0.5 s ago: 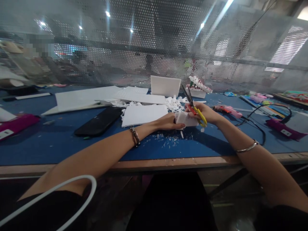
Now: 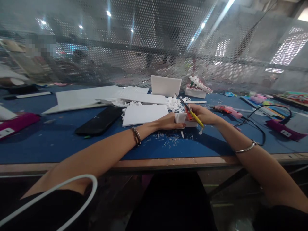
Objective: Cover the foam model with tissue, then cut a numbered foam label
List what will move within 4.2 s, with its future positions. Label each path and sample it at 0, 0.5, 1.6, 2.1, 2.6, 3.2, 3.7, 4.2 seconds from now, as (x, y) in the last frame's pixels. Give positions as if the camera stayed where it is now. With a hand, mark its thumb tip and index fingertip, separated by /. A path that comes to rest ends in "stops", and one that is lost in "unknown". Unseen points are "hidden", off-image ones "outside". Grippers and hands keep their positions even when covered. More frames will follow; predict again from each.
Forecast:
yellow-handled scissors: (192, 112) (191, 113) (200, 101) (191, 113) (191, 108) stops
white foam piece with red numbers: (186, 120) (186, 120) (172, 81) (170, 77) (172, 77) (180, 83) stops
right hand: (186, 121)/(189, 115) (184, 121)/(188, 114) (189, 104)/(195, 102) (182, 117)/(188, 114) (184, 115)/(187, 113) (182, 109)/(190, 114) (180, 109)/(192, 114) (180, 112)/(189, 113)

